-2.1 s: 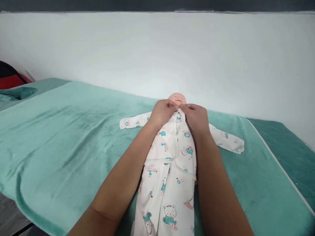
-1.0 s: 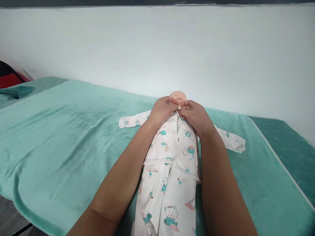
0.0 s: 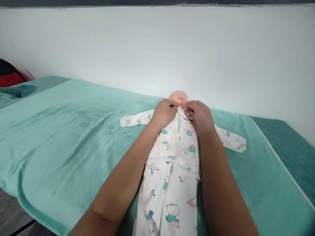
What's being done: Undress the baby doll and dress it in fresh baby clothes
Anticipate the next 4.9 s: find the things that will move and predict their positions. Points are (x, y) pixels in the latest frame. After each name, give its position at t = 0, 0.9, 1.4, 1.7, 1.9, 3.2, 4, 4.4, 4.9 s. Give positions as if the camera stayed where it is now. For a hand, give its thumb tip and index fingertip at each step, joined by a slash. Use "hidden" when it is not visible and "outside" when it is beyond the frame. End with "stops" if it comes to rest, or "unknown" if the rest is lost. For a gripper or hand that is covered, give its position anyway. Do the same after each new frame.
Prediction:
left hand: (176, 107)/(181, 109) (173, 110)/(181, 109) (176, 116)/(175, 119) (178, 115)/(175, 119) (179, 116)/(177, 122) (176, 117)/(175, 121) (176, 120)/(175, 124) (173, 123)/(171, 126) (175, 136)/(176, 139)
right hand: (188, 107)/(189, 103) (187, 118)/(181, 113) (178, 122)/(183, 127) (185, 122)/(186, 126) (184, 118)/(187, 123) (181, 121)/(182, 121) (183, 123)/(182, 118) (185, 121)/(186, 122) (178, 140)/(189, 150)

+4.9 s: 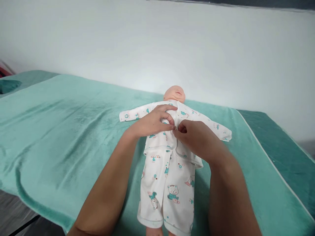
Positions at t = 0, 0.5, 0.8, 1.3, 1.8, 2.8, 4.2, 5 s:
left hand: (173, 126)/(174, 130) (175, 124)/(175, 128) (176, 124)/(175, 129) (176, 125)/(175, 131) (176, 129)/(176, 132) (171, 130)/(172, 136) (175, 108)/(179, 101) (134, 121)/(131, 110)
right hand: (176, 130)/(187, 138) (178, 121)/(181, 132) (179, 121)/(180, 132) (179, 120)/(180, 131) (179, 120)/(178, 125) (178, 119)/(177, 125) (177, 112)/(173, 105) (178, 165)/(180, 142)

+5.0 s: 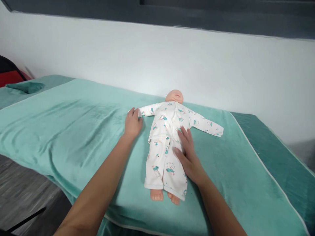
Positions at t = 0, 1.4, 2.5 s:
left hand: (141, 118)/(138, 109) (143, 161)/(148, 150) (150, 194)/(153, 186)
right hand: (177, 148)/(179, 130) (187, 168)/(188, 155) (163, 194)/(158, 195)

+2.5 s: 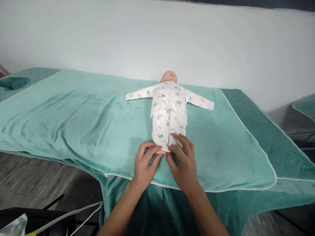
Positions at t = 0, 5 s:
right hand: (170, 150)/(167, 150) (184, 191)/(177, 187)

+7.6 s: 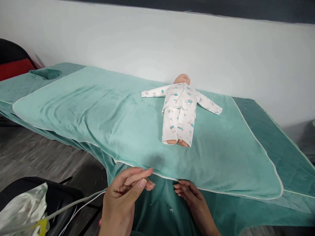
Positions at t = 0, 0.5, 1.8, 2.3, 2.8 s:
crumpled white baby garment: (25, 210) (25, 210) (25, 210) (25, 210) (21, 220)
left hand: (144, 177)/(140, 169) (142, 174)/(138, 171) (132, 169)/(128, 170) (109, 166)/(108, 164) (30, 190)/(28, 187)
right hand: (183, 183)/(178, 181) (183, 184)/(178, 182) (183, 183)/(177, 182) (173, 197)/(167, 193) (157, 199)/(150, 195)

